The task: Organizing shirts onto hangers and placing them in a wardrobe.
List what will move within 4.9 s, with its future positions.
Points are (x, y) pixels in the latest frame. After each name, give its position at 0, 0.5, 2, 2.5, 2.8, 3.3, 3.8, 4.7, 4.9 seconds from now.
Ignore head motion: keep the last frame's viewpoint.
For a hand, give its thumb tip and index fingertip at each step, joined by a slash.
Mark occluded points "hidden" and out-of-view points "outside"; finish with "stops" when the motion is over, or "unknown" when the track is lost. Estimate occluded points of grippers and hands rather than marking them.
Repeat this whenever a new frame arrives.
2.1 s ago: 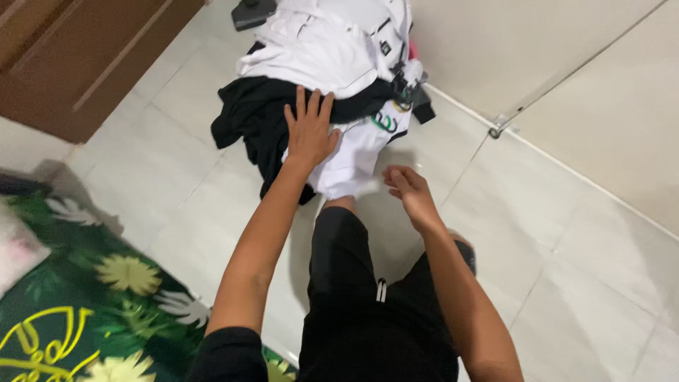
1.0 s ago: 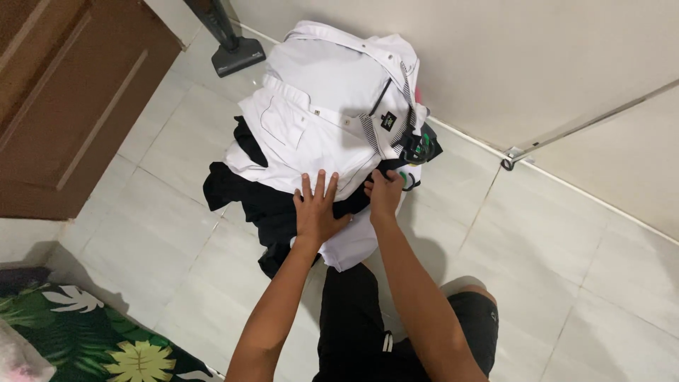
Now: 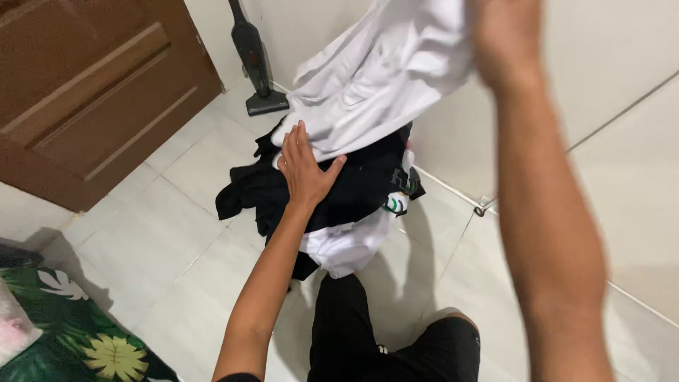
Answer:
white button-up shirt: (382, 74) (482, 80) outside (589, 210) (620, 232) (652, 217) (636, 263) (585, 256) (574, 254)
black plastic hanger: hidden hidden hidden outside outside outside outside (620, 233) (607, 240)
left hand: (343, 157)/(300, 122) (364, 120)/(359, 112) (596, 203)/(633, 193) (503, 189)/(524, 180) (592, 164)/(574, 164) (621, 138)/(606, 124) unknown
right hand: outside (607, 16)/(607, 25) unknown

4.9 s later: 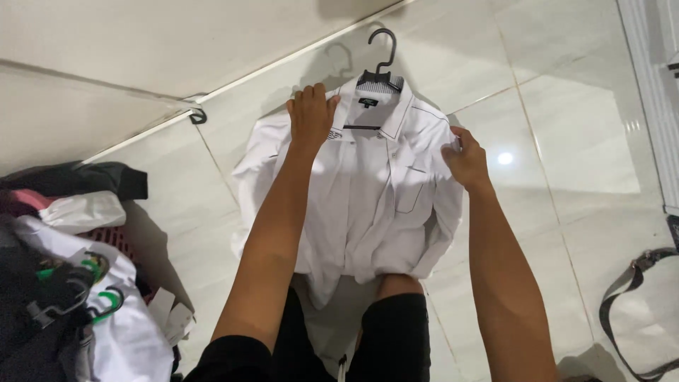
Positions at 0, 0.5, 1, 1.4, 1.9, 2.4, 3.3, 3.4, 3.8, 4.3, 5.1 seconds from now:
white button-up shirt: (355, 186) (355, 185) (355, 176) (361, 187) (359, 189) (358, 192) (363, 196) (364, 192) (363, 197) (367, 202) (356, 251)
black plastic hanger: (378, 74) (369, 184) stops
left hand: (337, 99)/(323, 96) (356, 218)/(341, 204) (331, 252)/(333, 235) (332, 269)/(323, 246) (358, 273)/(328, 257) (352, 287)/(330, 278) (346, 299)/(343, 265) (338, 297)/(338, 272) (342, 296)/(338, 280) (323, 296)/(314, 269) (337, 201)/(341, 194)
right hand: (445, 148)/(455, 129) (422, 193)/(427, 190) (379, 227)/(395, 213) (346, 265)/(346, 253) (447, 267)/(450, 259) (510, 302)/(505, 296) (372, 285)/(375, 266) (375, 284)/(384, 268) (378, 287)/(381, 284) (397, 274)/(416, 249) (371, 210)/(381, 205)

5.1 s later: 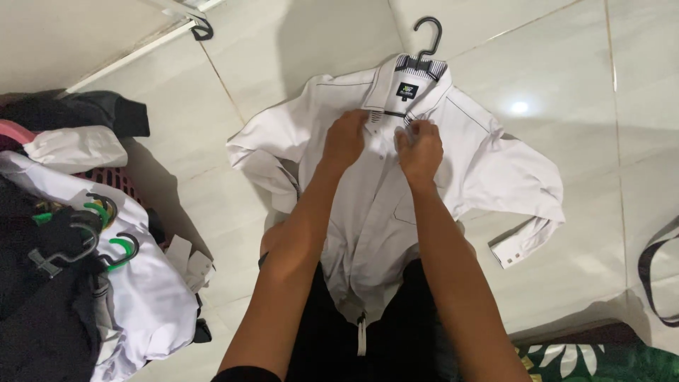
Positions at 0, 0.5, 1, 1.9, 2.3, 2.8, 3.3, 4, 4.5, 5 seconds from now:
white button-up shirt: (382, 180) (384, 173) (388, 172) (389, 174) (389, 175) (388, 177) (389, 177) (394, 179) stops
left hand: (359, 123)/(364, 115) (393, 113)/(396, 100) (408, 105)/(402, 101) (410, 104)/(398, 107) (415, 103)/(403, 106) (413, 105)/(403, 111) (414, 120)/(405, 111) (407, 112)/(401, 112) (394, 119)/(392, 104) (395, 134)/(391, 125)
right hand: (400, 132)/(412, 126) (405, 122)/(431, 98) (422, 118)/(426, 121) (420, 114)/(418, 119) (418, 115)/(422, 119) (418, 118)/(424, 113) (421, 121)/(417, 111) (417, 115)/(417, 111) (406, 127)/(422, 125) (419, 129)/(421, 128)

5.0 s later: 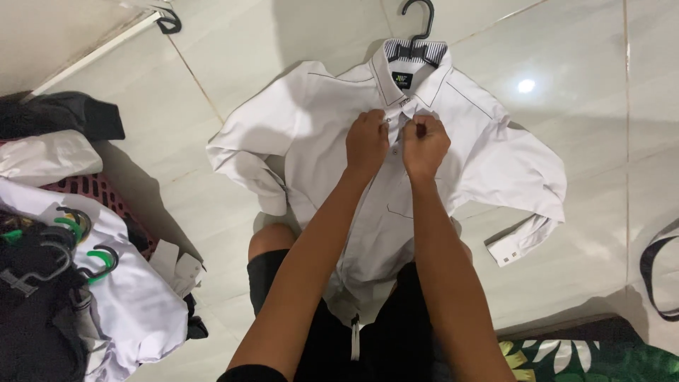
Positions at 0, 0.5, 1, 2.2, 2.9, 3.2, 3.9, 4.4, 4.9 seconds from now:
left hand: (386, 126)/(382, 116) (390, 126)/(386, 125) (391, 133)/(390, 128) (389, 129)/(390, 125) (397, 138)/(388, 136) (397, 138)/(390, 135) (384, 152)/(377, 137) (378, 148)/(374, 149) (384, 145)/(380, 148)
right hand: (412, 122)/(414, 121) (407, 124)/(406, 127) (404, 132)/(400, 132) (401, 128)/(399, 139) (402, 132)/(403, 140) (401, 134)/(400, 133) (394, 153)/(399, 154) (387, 154)/(392, 149) (391, 149)/(393, 147)

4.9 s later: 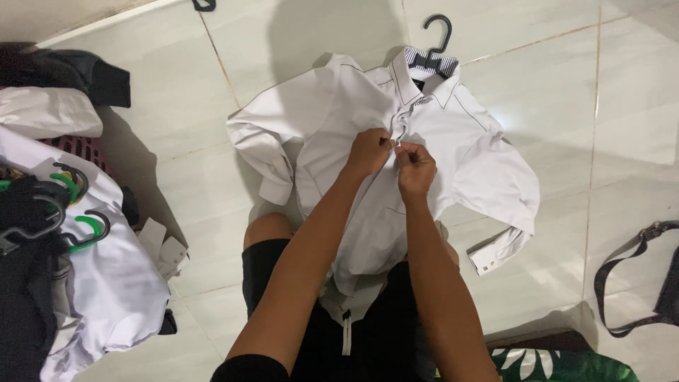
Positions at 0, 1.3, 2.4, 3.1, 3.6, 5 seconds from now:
white button-up shirt: (387, 170) (388, 170) (394, 142) (396, 143) (396, 141) (397, 136)
left hand: (392, 142)/(387, 145) (392, 145)/(386, 149) (367, 137)/(367, 100) (381, 146)/(382, 138) (383, 149)/(382, 144) (392, 144)/(394, 145)
right hand: (398, 147)/(400, 145) (398, 150)/(401, 142) (424, 152)/(436, 128) (398, 152)/(406, 153) (405, 152)/(408, 151) (403, 151)/(400, 152)

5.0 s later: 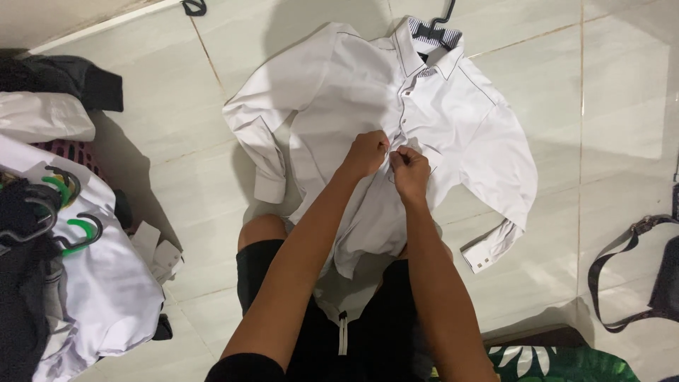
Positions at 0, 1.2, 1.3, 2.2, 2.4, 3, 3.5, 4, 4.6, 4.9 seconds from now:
white button-up shirt: (387, 138) (385, 139) (385, 139) (386, 137) (392, 133) (395, 131) (393, 122) stops
left hand: (383, 146)/(385, 148) (392, 151)/(388, 151) (392, 150)/(388, 151) (379, 153)/(379, 144) (373, 174)/(371, 164) (385, 146)/(379, 145) (389, 142)/(384, 142) (391, 145)/(382, 148) (391, 143)/(384, 145) (392, 143)/(386, 143)
right hand: (393, 154)/(390, 155) (389, 154)/(391, 156) (389, 155)/(391, 154) (397, 153)/(393, 159) (385, 167)/(390, 166) (401, 148)/(399, 157) (396, 150)/(400, 148) stops

